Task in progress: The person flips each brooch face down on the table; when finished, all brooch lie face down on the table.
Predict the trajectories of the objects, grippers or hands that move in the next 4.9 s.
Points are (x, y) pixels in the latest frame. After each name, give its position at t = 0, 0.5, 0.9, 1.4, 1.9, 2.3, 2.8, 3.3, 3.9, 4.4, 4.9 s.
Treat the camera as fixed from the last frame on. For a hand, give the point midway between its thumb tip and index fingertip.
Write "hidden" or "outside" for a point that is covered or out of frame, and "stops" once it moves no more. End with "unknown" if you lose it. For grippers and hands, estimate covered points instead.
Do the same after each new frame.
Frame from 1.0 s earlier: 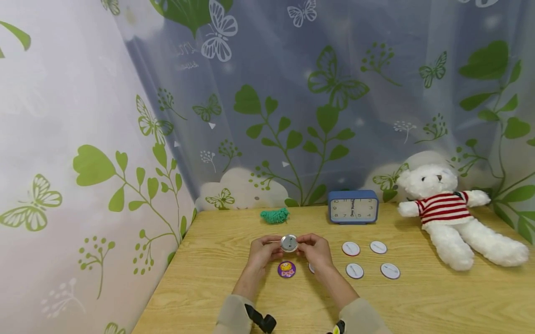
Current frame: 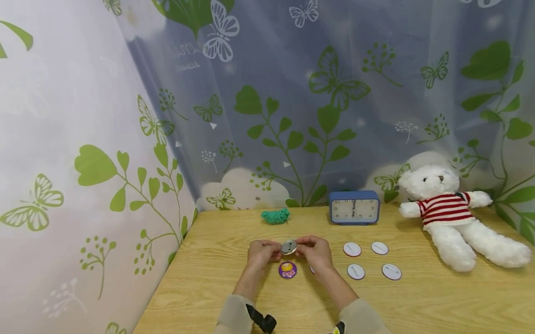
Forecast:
left hand: (280, 242) (278, 242) (278, 242) (279, 241) (279, 242) (278, 243) (275, 254) (278, 258) (281, 260) stops
right hand: (295, 240) (296, 241) (298, 240) (297, 241) (299, 241) (302, 242) (298, 250) (298, 256) stops

